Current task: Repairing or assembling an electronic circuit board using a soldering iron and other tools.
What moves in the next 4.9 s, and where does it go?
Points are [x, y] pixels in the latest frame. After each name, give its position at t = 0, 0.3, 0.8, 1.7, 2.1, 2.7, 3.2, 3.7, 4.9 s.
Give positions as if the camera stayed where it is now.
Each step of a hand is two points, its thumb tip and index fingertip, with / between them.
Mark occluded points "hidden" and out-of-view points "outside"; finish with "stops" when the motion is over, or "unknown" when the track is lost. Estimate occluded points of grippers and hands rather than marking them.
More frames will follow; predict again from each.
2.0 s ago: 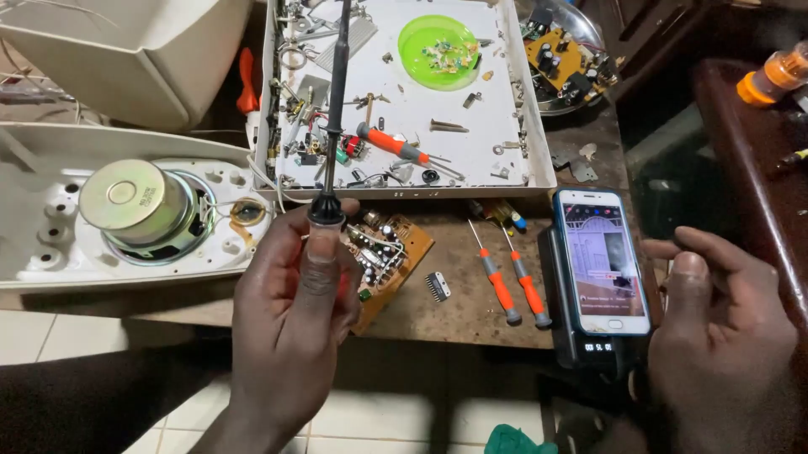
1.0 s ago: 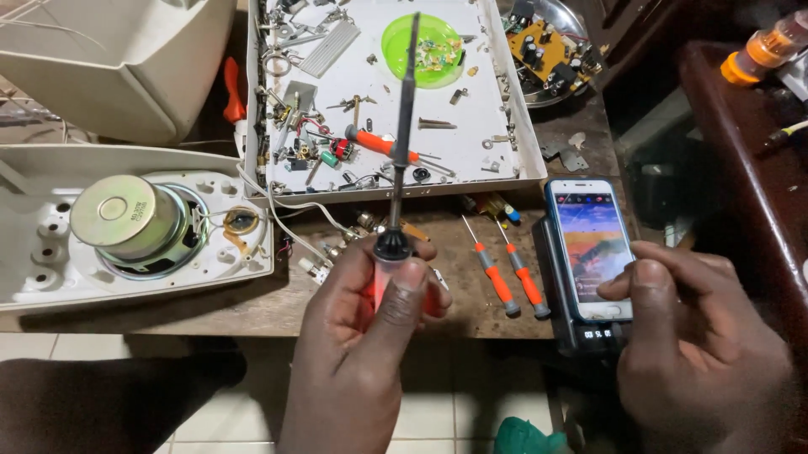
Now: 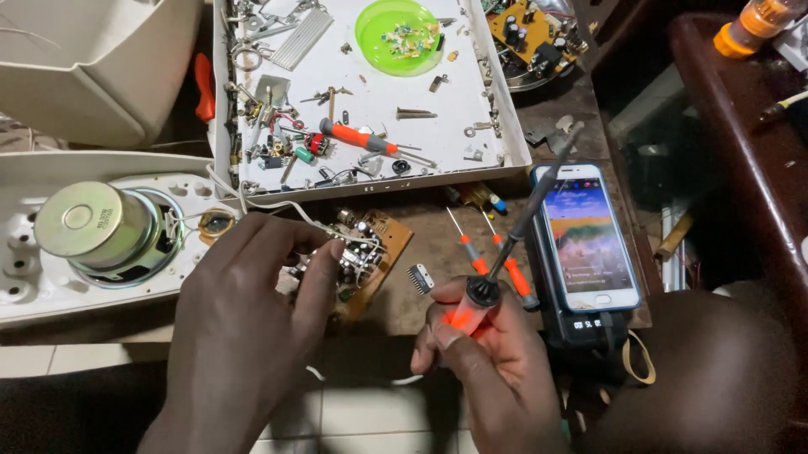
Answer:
soldering iron with translucent red-lit handle: [486, 284] [476, 276] [459, 279] [459, 284] [494, 264] [486, 259] [445, 259] [460, 273] [454, 284]
orange and green circuit board with knobs: [359, 262] [355, 261] [361, 259] [386, 277] [392, 295] [405, 304] [367, 327] [360, 308] [354, 304]
left hand: [328, 249]/[321, 246] [335, 270]/[313, 243] [350, 318]/[340, 239] [378, 335]/[381, 261] [389, 356]/[407, 282] [367, 339]/[391, 287] [323, 295]/[347, 303] [326, 282]/[338, 267] [331, 270]/[329, 254]
right hand: [447, 327]/[435, 296] [436, 312]/[430, 295] [424, 318]/[414, 300] [408, 330]/[410, 297] [415, 319]/[429, 277] [414, 312]/[429, 278] [399, 314]/[397, 288] [413, 306]/[395, 297] [399, 323]/[390, 311]

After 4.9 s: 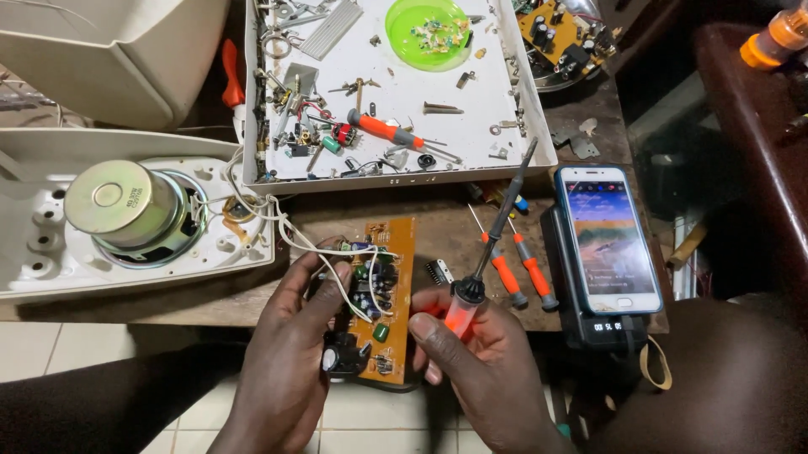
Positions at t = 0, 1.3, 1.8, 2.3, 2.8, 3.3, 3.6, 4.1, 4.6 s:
soldering iron with translucent red-lit handle: [473, 282] [472, 284] [468, 286] [470, 292] [466, 294] [465, 298] [466, 301] [495, 281] [526, 279]
orange and green circuit board with knobs: [375, 298] [376, 291] [377, 289] [366, 289] [365, 295] [359, 293] [363, 291] [384, 265] [394, 250]
left hand: [353, 262]/[350, 247] [354, 257]/[347, 227] [351, 271]/[345, 237] [356, 261]/[348, 221] [355, 262]/[347, 217] [349, 271]/[340, 223] [354, 260]/[343, 207] [336, 275]/[322, 213] [375, 281]/[360, 225]
right hand: [417, 319]/[407, 308] [415, 325]/[405, 308] [416, 326]/[406, 306] [420, 326]/[410, 301] [421, 329]/[412, 302] [424, 327]/[414, 300] [426, 332]/[417, 301] [437, 318]/[424, 286] [452, 302]/[444, 273]

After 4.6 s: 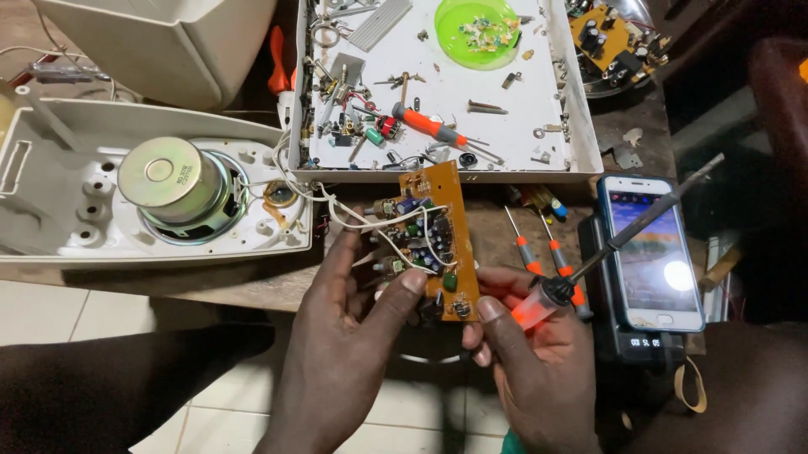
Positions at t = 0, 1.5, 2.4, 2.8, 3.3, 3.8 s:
soldering iron with translucent red-lit handle: [564, 285] [451, 338] [451, 356] [456, 333] [450, 351] [451, 324]
orange and green circuit board with knobs: [433, 245] [349, 259] [359, 265] [364, 267] [359, 266] [360, 258]
left hand: [418, 274]/[402, 217] [308, 230]/[384, 213] [330, 239]/[392, 228] [334, 237]/[394, 225] [334, 235]/[395, 229] [325, 233]/[379, 222]
right hand: [486, 302]/[478, 273] [437, 361]/[421, 356] [444, 385]/[414, 393] [443, 357]/[441, 321] [439, 381]/[412, 387] [435, 353]/[441, 317]

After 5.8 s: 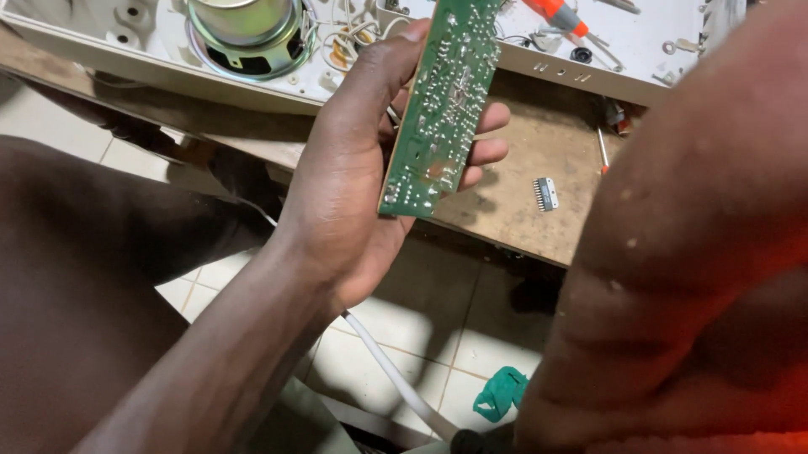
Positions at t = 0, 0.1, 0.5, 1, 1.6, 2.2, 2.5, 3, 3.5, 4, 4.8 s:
soldering iron with translucent red-lit handle: hidden hidden [768, 257] [580, 211] [604, 213] [580, 199] [611, 184] [611, 179] [612, 178] [613, 179] [602, 184]
orange and green circuit board with knobs: [446, 107] [443, 106] [449, 81] [459, 108] [472, 130] [532, 148] [519, 158] [513, 157] [514, 158] [514, 159] [499, 165]
left hand: [416, 35]/[468, 65] [413, 32]/[467, 64] [415, 37]/[473, 36] [423, 61]/[493, 66] [458, 104]/[458, 84] [508, 149]/[517, 114] [471, 152]/[474, 122] [452, 132]/[461, 127] [451, 125]/[456, 141] [456, 116]/[455, 167] [426, 99]/[432, 140]

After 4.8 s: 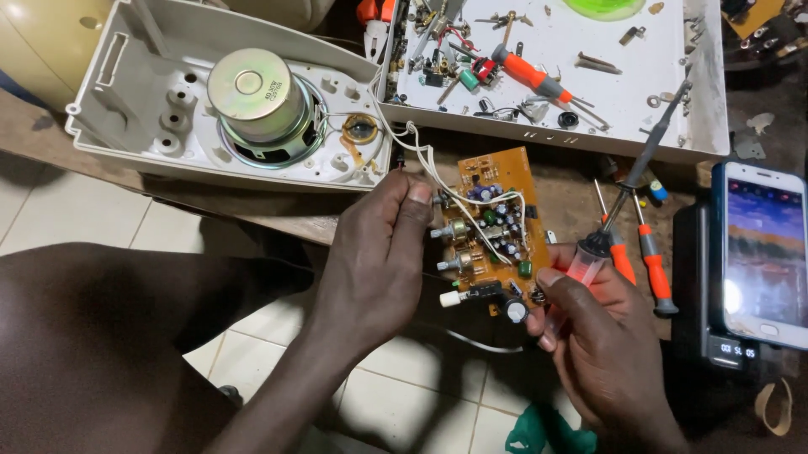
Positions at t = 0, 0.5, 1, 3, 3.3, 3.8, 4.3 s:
soldering iron with translucent red-lit handle: [598, 237] [601, 237] [618, 233] hidden [672, 305] [762, 294] [623, 273]
orange and green circuit board with knobs: [496, 232] [499, 233] [520, 220] [480, 209] stops
left hand: [423, 189]/[432, 217] [426, 178]/[427, 237] [462, 252]/[455, 234] [482, 258]/[445, 187] [478, 257]/[451, 192] [473, 251]/[454, 189] [612, 336]/[588, 284]
right hand: [548, 275]/[541, 260] [548, 271]/[541, 258] [563, 264]/[560, 247] unknown

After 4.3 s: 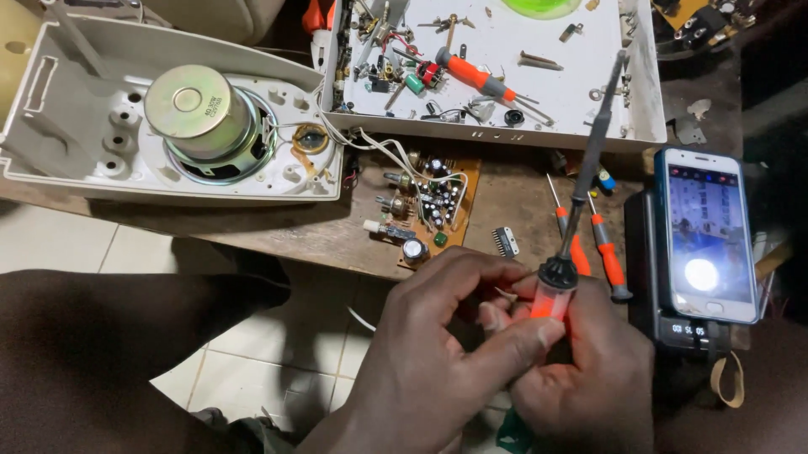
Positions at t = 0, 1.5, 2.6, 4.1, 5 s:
soldering iron with translucent red-lit handle: [561, 265] [441, 190] [453, 205] [461, 210] [462, 212]
orange and green circuit board with knobs: [429, 211] [429, 211] [437, 221] [442, 223] [445, 217]
small multi-pin IC chip: [505, 242] [508, 244] [469, 222] stops
left hand: [546, 327]/[527, 278] [426, 259]/[412, 211] [423, 267]/[417, 229] [423, 268]/[422, 230] [425, 269]/[423, 237]
right hand: [498, 310]/[525, 303] [511, 257]/[509, 221] [474, 239]/[481, 204] [471, 239]/[492, 194] [468, 236]/[478, 204]

